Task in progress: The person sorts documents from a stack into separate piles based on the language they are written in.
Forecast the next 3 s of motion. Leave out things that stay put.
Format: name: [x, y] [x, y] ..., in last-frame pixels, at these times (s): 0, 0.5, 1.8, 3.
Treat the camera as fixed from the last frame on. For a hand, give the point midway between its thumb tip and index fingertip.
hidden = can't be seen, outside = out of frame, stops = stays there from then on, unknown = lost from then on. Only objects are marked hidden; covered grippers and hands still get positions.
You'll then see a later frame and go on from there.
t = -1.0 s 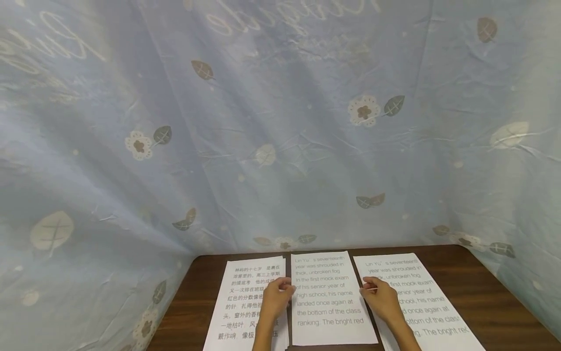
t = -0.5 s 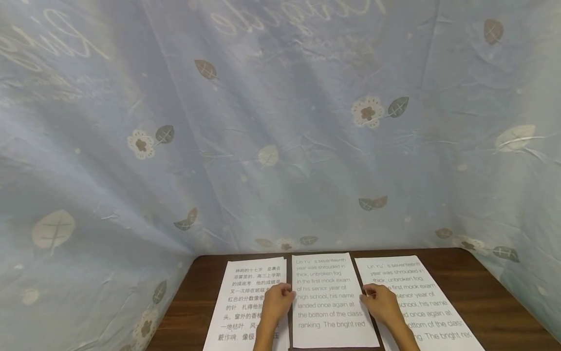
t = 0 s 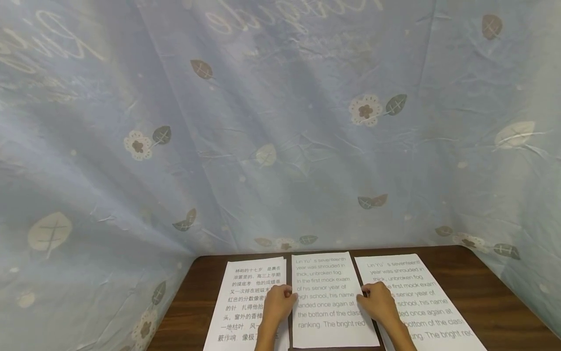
white sheet with English text: [330, 297] [329, 296] [347, 294] [393, 298]
left hand: [295, 290] [295, 290] [310, 287] [352, 292]
right hand: [358, 292] [358, 288] [374, 285] [420, 287]

